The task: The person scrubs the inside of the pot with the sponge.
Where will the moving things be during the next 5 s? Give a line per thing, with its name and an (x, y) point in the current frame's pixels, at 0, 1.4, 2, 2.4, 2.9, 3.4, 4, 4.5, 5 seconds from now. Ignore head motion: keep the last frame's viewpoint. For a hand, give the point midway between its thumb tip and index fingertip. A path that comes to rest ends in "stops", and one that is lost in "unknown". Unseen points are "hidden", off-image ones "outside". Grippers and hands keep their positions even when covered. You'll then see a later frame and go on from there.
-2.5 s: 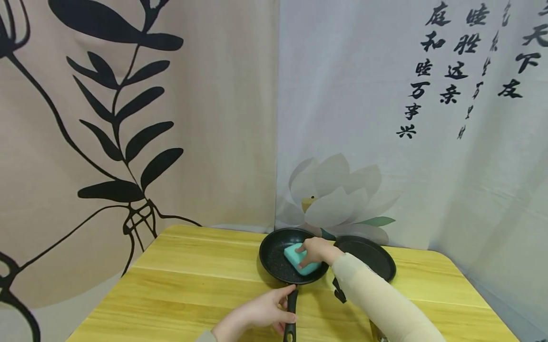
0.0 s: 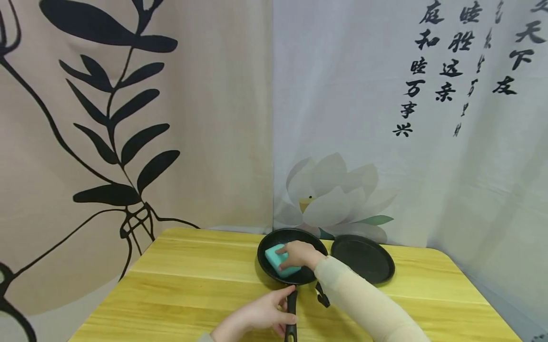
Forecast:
turquoise sponge: (283, 260) (293, 255) (298, 259) (299, 259) (302, 250) (315, 234) (336, 226) (353, 225) (373, 224)
right hand: (271, 261) (281, 254) (286, 260) (289, 261) (293, 250) (306, 234) (329, 225) (347, 225) (366, 223)

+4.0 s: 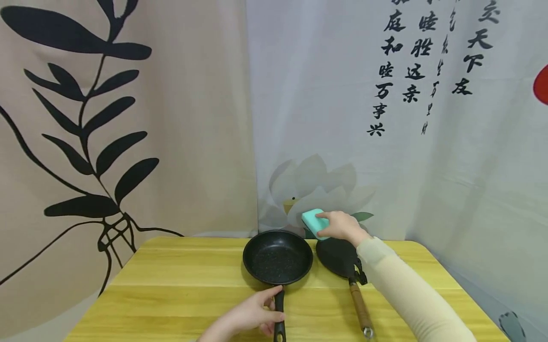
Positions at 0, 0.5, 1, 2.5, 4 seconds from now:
turquoise sponge: (318, 224) (334, 223) (353, 220) (386, 235) hidden
right hand: (311, 224) (328, 223) (346, 220) (381, 235) unknown

